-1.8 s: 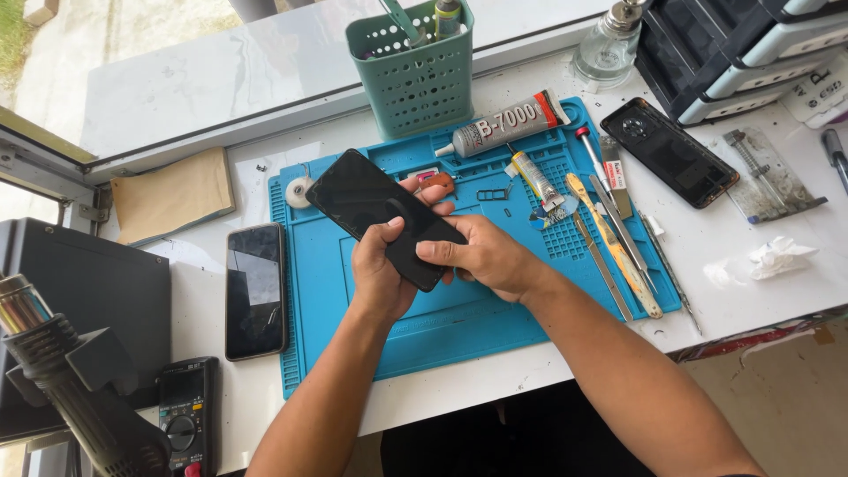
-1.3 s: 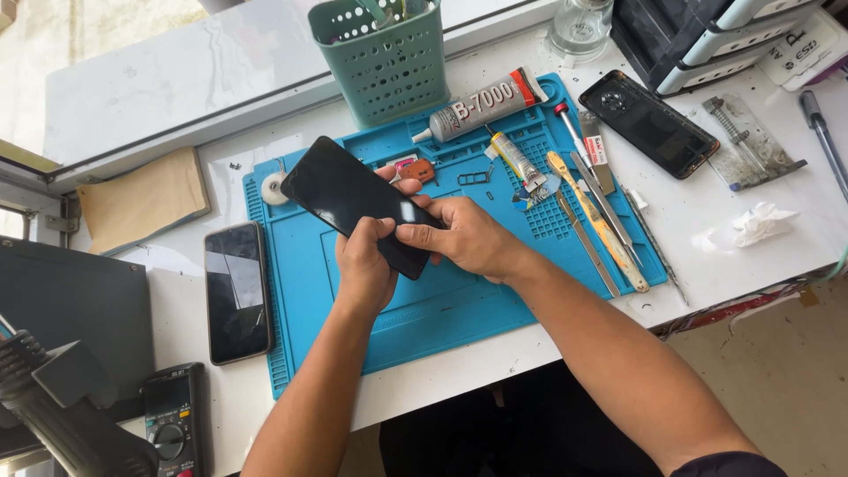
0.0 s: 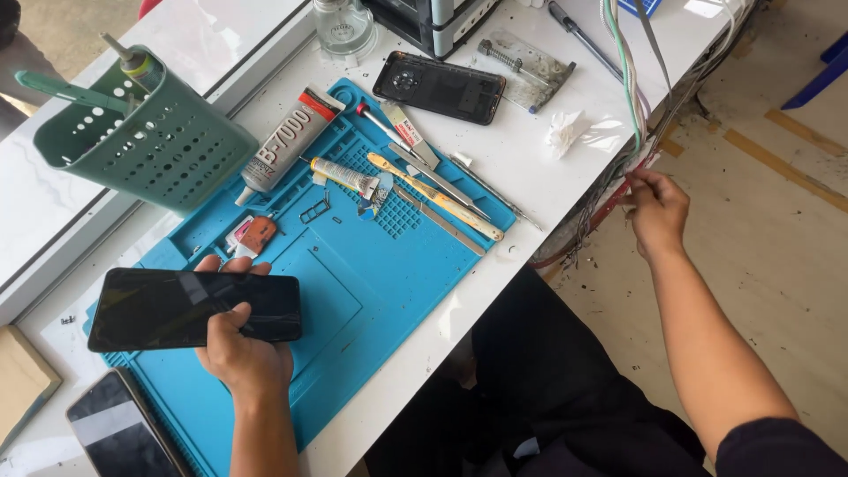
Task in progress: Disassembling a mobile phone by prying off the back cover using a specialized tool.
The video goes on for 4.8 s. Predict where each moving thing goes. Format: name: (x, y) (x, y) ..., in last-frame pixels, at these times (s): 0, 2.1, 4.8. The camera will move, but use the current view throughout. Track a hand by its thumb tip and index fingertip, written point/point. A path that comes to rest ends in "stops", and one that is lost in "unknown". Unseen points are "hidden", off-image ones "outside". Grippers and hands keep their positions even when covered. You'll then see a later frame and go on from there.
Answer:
left hand: (242, 313)/(218, 263) (238, 308)/(210, 261) (196, 323)/(202, 261)

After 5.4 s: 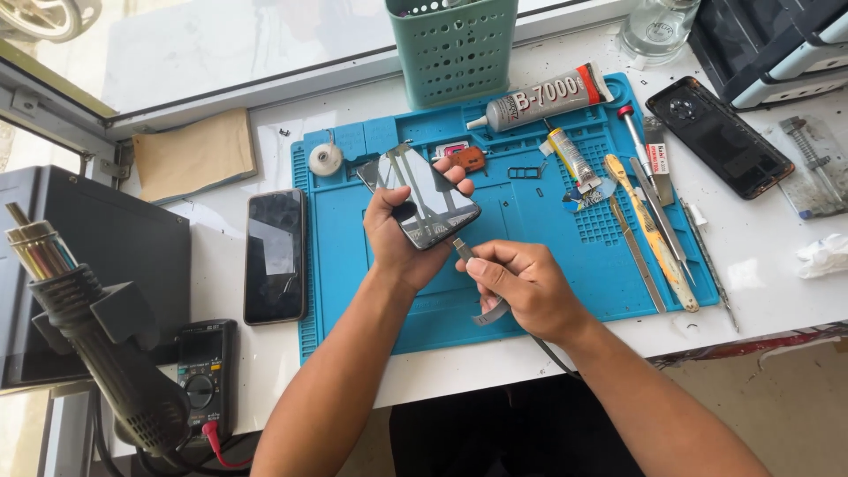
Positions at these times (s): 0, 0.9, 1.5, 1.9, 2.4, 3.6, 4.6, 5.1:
black smartphone: (419, 196) (418, 195) (416, 193) (411, 187) (381, 177) (427, 199) (445, 211) (440, 210)
gray charging cable with strap: (533, 337) (533, 334) (530, 331) (533, 332) (531, 315) (519, 363) (502, 373) (500, 377)
left hand: (408, 192)/(450, 155) (410, 194)/(450, 155) (412, 198)/(449, 155) (419, 205)/(453, 148) (393, 202)/(426, 139) (348, 163)/(466, 155) (387, 166)/(494, 168) (379, 168)/(492, 166)
right hand: (471, 257)/(465, 278) (476, 257)/(468, 276) (476, 257)/(465, 272) (475, 259)/(465, 276) (451, 245)/(454, 269) (463, 296)/(462, 280) (467, 307)/(446, 286) (461, 305)/(447, 292)

